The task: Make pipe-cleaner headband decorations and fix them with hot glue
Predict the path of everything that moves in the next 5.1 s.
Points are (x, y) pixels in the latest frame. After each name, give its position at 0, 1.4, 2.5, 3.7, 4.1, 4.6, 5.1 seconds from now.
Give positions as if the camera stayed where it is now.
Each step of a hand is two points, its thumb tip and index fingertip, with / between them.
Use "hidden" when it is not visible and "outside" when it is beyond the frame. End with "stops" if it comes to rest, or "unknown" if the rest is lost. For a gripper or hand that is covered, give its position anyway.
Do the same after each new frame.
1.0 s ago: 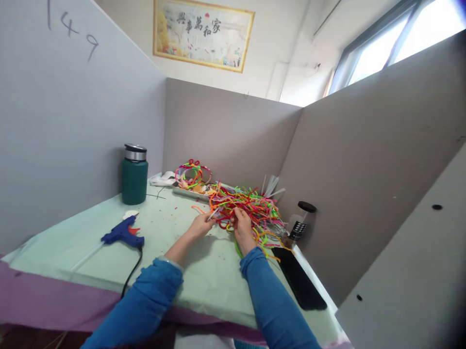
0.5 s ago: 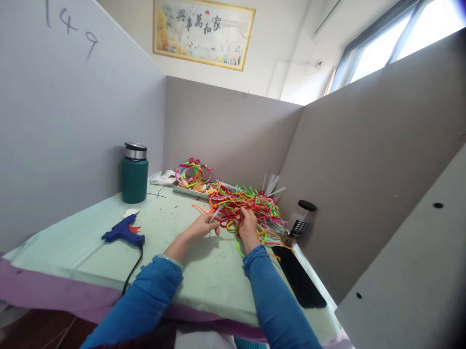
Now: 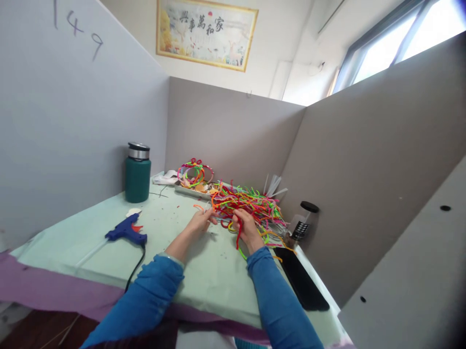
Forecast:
red pipe cleaner: (239, 233) (222, 248) (198, 259) (197, 259) (197, 256) (230, 268) (230, 267)
thin pale gray headband: (213, 210) (203, 210) (212, 212) (213, 211) (212, 210) (209, 201) (201, 206)
left hand: (216, 207)/(219, 216) (210, 207)/(212, 208) (223, 220)/(219, 225) (224, 221)/(221, 225) (223, 216)/(217, 221) (202, 199)/(202, 200) (195, 198)/(195, 204)
right hand: (235, 211)/(237, 215) (211, 236)/(213, 240) (222, 216)/(226, 223) (227, 211)/(228, 215) (222, 212)/(222, 218) (217, 217)/(217, 220) (218, 215)/(216, 219)

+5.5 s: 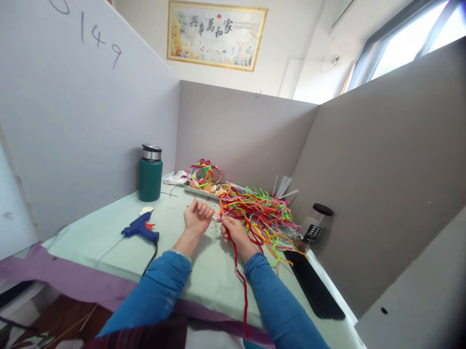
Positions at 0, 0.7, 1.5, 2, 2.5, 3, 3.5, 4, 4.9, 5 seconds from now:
thin pale gray headband: (214, 215) (212, 202) (225, 220) (227, 221) (223, 227) (220, 228) (201, 217) (202, 217) (220, 226) (220, 226)
left hand: (198, 198)/(198, 210) (202, 196)/(208, 208) (224, 219)/(233, 213) (224, 213)/(227, 213) (218, 205)/(219, 199) (223, 208)/(226, 212) (223, 217)/(226, 219) (224, 217)/(226, 218) (226, 213)/(223, 219) (226, 213)/(222, 219)
right hand: (222, 218)/(219, 221) (224, 216)/(228, 221) (228, 221)/(228, 225) (241, 210)/(238, 215) (231, 214)/(231, 219) (224, 217)/(223, 221) (229, 216)/(228, 217) (228, 218)/(229, 219) stops

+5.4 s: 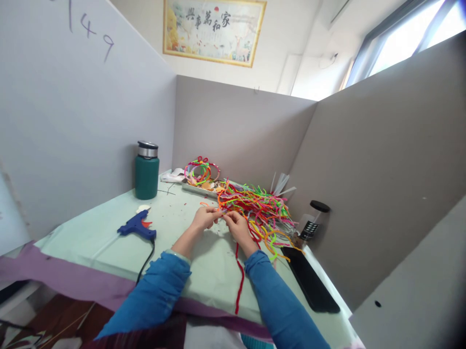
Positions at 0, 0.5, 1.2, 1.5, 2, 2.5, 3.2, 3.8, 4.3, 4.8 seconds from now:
red pipe cleaner: (237, 258) (245, 257) (247, 258) (247, 257) (249, 258) (251, 260) (248, 257) stops
thin pale gray headband: (218, 228) (218, 228) (216, 226) (215, 227) (200, 218) stops
left hand: (223, 212)/(219, 218) (226, 215)/(220, 221) (226, 217)/(222, 222) (224, 222)/(221, 226) (223, 224)/(221, 227) (224, 223)/(225, 220) (224, 219)/(222, 223) unknown

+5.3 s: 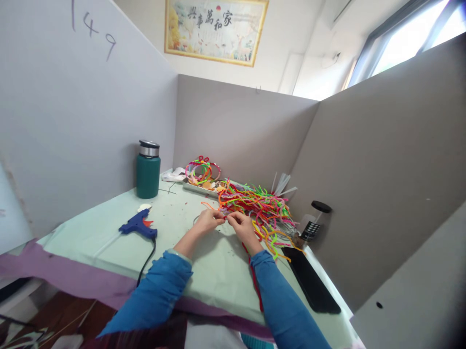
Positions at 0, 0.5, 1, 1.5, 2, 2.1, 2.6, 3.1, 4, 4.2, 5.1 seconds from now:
thin pale gray headband: (200, 217) (200, 217) (217, 225) stops

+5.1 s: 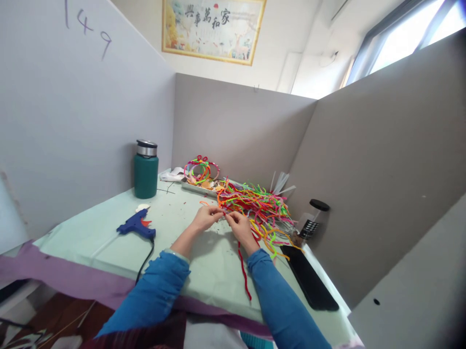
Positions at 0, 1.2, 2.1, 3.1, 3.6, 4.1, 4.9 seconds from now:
red pipe cleaner: (240, 252) (241, 252) (244, 269) (246, 271) (243, 259) (238, 249) (239, 249)
thin pale gray headband: (218, 227) (200, 217) (216, 224) stops

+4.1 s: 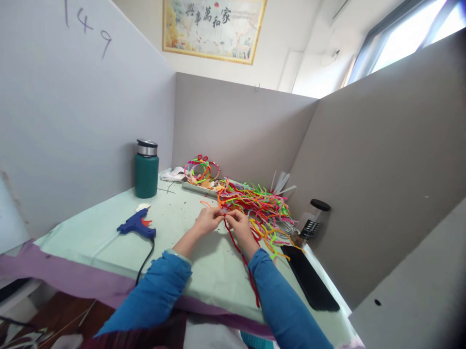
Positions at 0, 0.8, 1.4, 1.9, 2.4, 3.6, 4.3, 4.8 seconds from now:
red pipe cleaner: (239, 249) (239, 249) (236, 243) (244, 244) (243, 245) (238, 251) (226, 225) (227, 225)
thin pale gray headband: (220, 223) (219, 224) (218, 223) (221, 225) (201, 216) (217, 226) stops
left hand: (222, 217)/(223, 220) (223, 215)/(224, 215) (217, 208)/(219, 208) (220, 213)/(221, 212) (223, 220)/(223, 221) (216, 217)/(223, 213) (220, 211)/(220, 212) (223, 210)/(221, 212)
right hand: (227, 216)/(227, 218) (224, 218)/(224, 224) (224, 219)/(225, 226) (229, 215)/(229, 218) (229, 214)/(227, 215) (221, 219)/(217, 221) (220, 223)/(217, 227) (222, 223)/(220, 228)

